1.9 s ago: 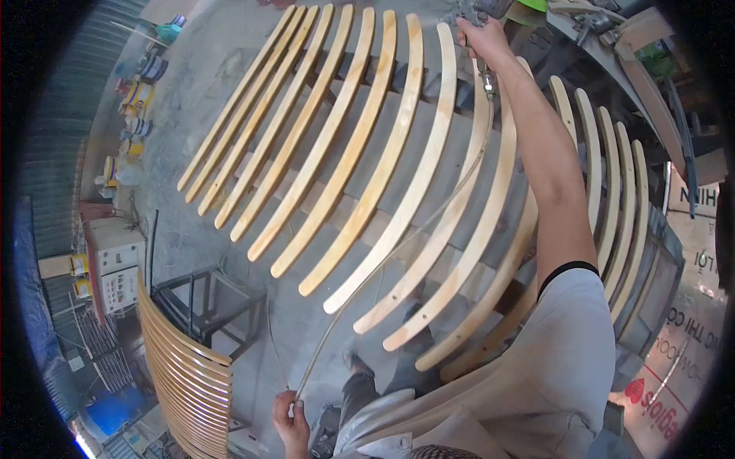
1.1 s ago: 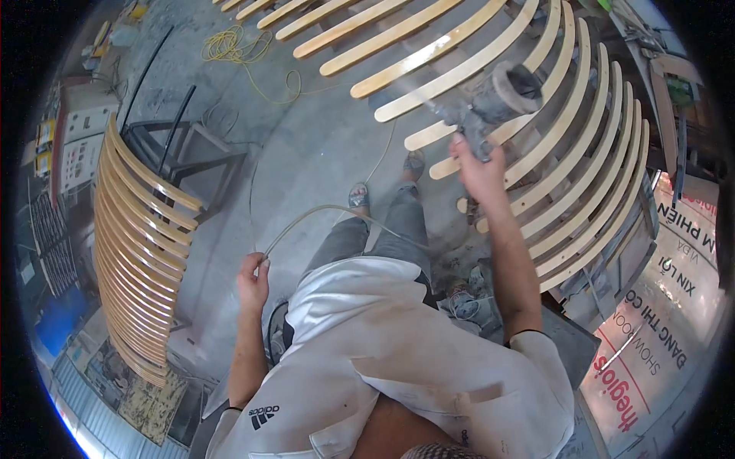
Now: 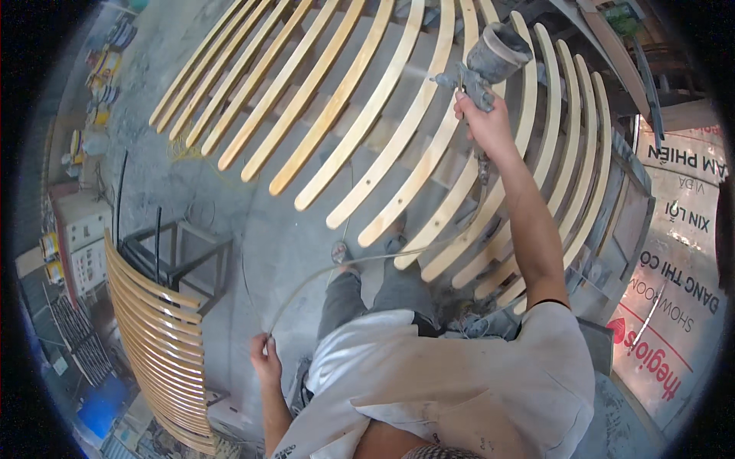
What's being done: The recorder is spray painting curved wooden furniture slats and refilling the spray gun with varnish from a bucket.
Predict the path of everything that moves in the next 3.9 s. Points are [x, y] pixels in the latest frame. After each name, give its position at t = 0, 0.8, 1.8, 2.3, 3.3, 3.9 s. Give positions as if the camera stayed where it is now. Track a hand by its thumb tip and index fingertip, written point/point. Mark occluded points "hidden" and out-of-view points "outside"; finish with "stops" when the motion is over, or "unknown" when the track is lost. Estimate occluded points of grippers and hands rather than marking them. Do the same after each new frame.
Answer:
gray spray gun with cup: [479, 75] outside [388, 216] [436, 232] [504, 142] [518, 12]
translucent air hose: [367, 259] [390, 153] [332, 300] [337, 303] [394, 289] [419, 214]
left hand: [271, 343]/[269, 340] [307, 322]/[302, 311] [272, 358]/[270, 352] [275, 359]/[271, 353] [314, 367]/[310, 362] [337, 366]/[333, 362]
right hand: [459, 94]/[459, 100] outside [375, 243]/[377, 246] [408, 262]/[410, 256] [489, 168]/[487, 167] [502, 18]/[502, 25]

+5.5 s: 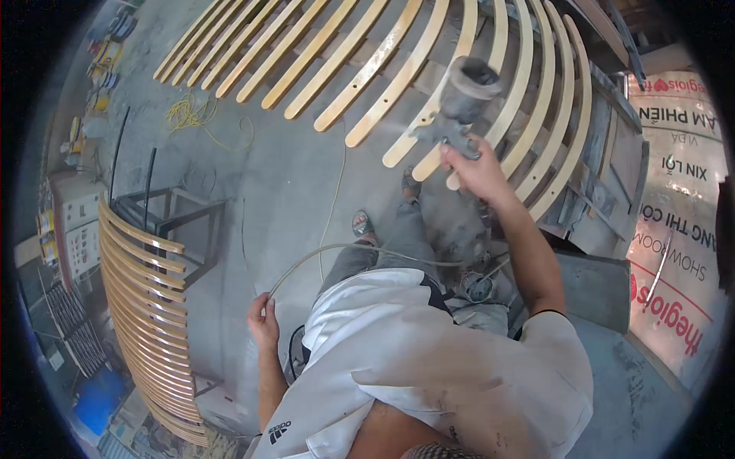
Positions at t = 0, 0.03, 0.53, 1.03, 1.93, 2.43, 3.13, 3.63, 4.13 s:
gray spray gun with cup: [457, 117] [467, 113] [520, 11] outside [500, 53] [445, 157] [552, 45] outside outside
translucent air hose: [367, 247] [369, 247] [417, 184] [427, 108] [400, 215] [375, 240] [426, 203] [442, 129] [440, 137]
left hand: [271, 300]/[268, 295] [271, 300]/[269, 294] [297, 277]/[294, 273] [342, 243]/[338, 239] [293, 276]/[290, 270] [290, 292]/[286, 286] [306, 280]/[304, 276] [354, 255]/[351, 252] [339, 262]/[334, 261]
right hand: [441, 149]/[442, 155] [452, 142]/[452, 148] [506, 20]/[506, 28] outside [490, 75]/[490, 83] [438, 196]/[439, 193] [538, 53]/[536, 61] outside outside

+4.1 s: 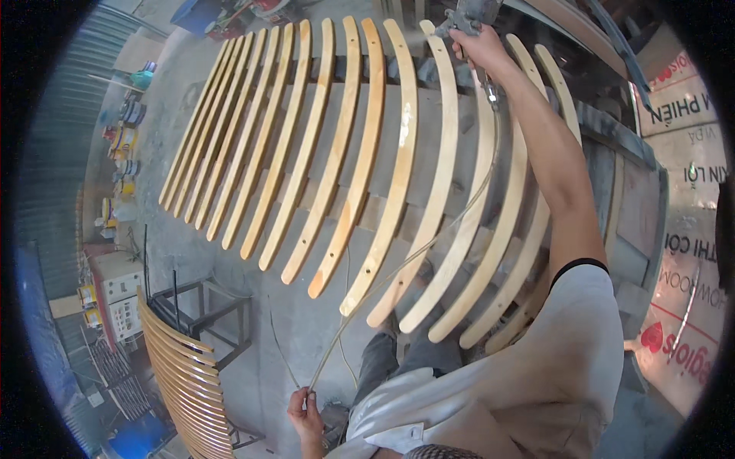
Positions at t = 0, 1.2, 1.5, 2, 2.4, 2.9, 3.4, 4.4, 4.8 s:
gray spray gun with cup: [467, 18] [419, 338] [506, 324] [445, 357] [530, 253] [533, 76] [518, 23] [471, 335] [556, 221]
translucent air hose: [404, 264] [358, 360] [382, 356] [384, 358] [420, 357] [451, 302] [444, 254] [399, 360] [410, 341]
left hand: [311, 394]/[309, 392] [288, 398]/[286, 391] [291, 392]/[289, 386] [306, 399]/[303, 392] [332, 413]/[328, 408] [362, 430]/[359, 428] [380, 423]/[377, 420] [316, 407]/[314, 402] [317, 409]/[315, 404]
right hand: [449, 34]/[452, 43] [398, 370]/[413, 352] [467, 343]/[471, 334] [432, 389]/[443, 373] [510, 284]/[508, 283] [519, 91]/[519, 100] [499, 34]/[498, 41] [462, 370]/[465, 354] [521, 254]/[527, 236]

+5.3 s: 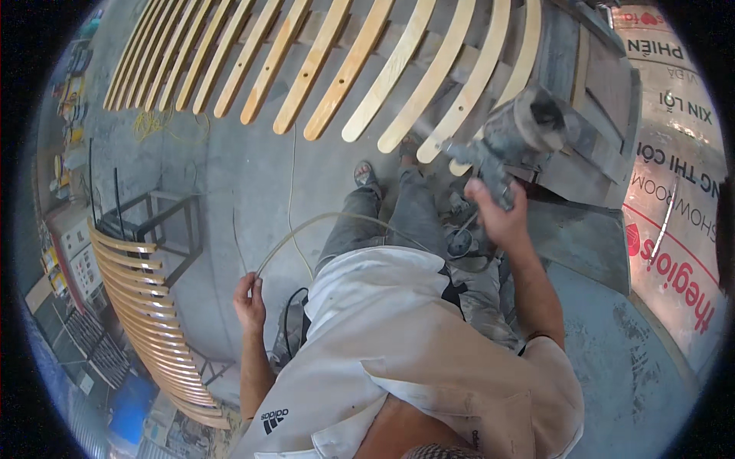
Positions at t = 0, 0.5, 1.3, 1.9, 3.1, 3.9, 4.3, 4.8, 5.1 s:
gray spray gun with cup: [498, 145] [487, 119] outside hidden [472, 151] [570, 27] outside hidden outside
translucent air hose: [356, 216] [359, 210] [428, 119] [413, 87] [388, 210] [432, 188] [454, 127] [441, 77] [474, 117]
left hand: [257, 281]/[254, 276] [259, 271]/[256, 266] [338, 285]/[335, 281] [354, 280]/[353, 282] [311, 291]/[306, 285] [320, 291]/[318, 287] [349, 279]/[348, 277] [374, 261]/[373, 261] [362, 260]/[362, 258]
right hand: [472, 184]/[472, 182] [464, 159]/[465, 150] outside outside [466, 198]/[466, 186] [556, 38]/[552, 45] outside outside outside

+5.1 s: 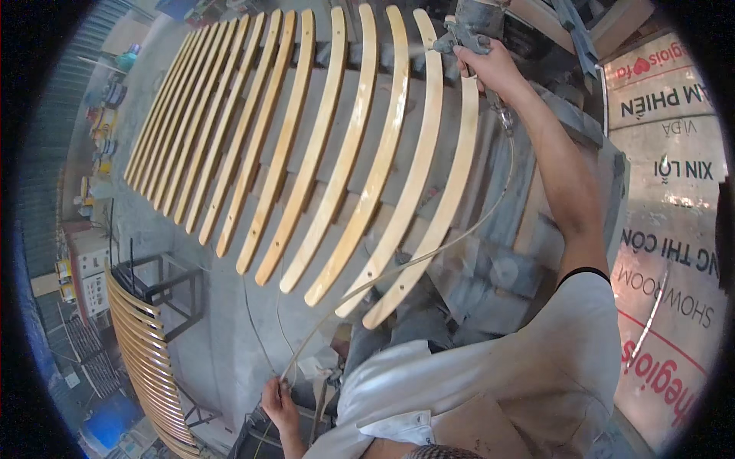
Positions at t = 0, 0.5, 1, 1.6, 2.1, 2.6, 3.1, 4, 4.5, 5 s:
gray spray gun with cup: [469, 32] [450, 247] [377, 325] [497, 264] [528, 112] [488, 9] [521, 49] [444, 332] [492, 340] [565, 214]
translucent air hose: [402, 266] [373, 345] [338, 349] [377, 348] [401, 307] [405, 242] [416, 280] [374, 367] [387, 370] [405, 337]
left hand: [282, 383]/[283, 381] [276, 384]/[274, 380] [277, 391]/[275, 386] [273, 386]/[271, 382] [282, 394]/[281, 391] [301, 392]/[302, 390] [296, 386]/[296, 382] [282, 391]/[282, 388] [283, 389]/[283, 385] [273, 386]/[272, 381]
right hand: [457, 49]/[461, 57] [434, 282]/[439, 280] [376, 361]/[386, 344] [473, 294]/[475, 290] [511, 132]/[510, 133] [478, 16]/[478, 23] [509, 65]/[509, 74] [429, 372]/[440, 353] [467, 370]/[472, 359] [543, 235]/[540, 236]

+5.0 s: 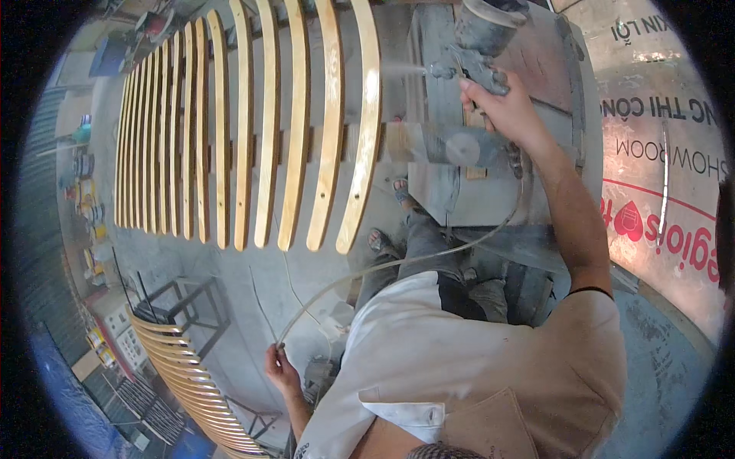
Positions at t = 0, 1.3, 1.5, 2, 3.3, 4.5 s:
gray spray gun with cup: [477, 55] outside [473, 15] [472, 209] outside [266, 71]
translucent air hose: [397, 263] [408, 206] [424, 247] [398, 308] [363, 232] [373, 253]
left hand: [279, 349]/[278, 344] [295, 330]/[296, 326] [297, 336]/[297, 333] [295, 353]/[294, 349] [301, 365]/[301, 363] [315, 369]/[313, 366]
right hand: [461, 83]/[465, 89] outside [472, 43]/[478, 52] [465, 255]/[470, 254] outside/[321, 4] [281, 97]/[293, 98]

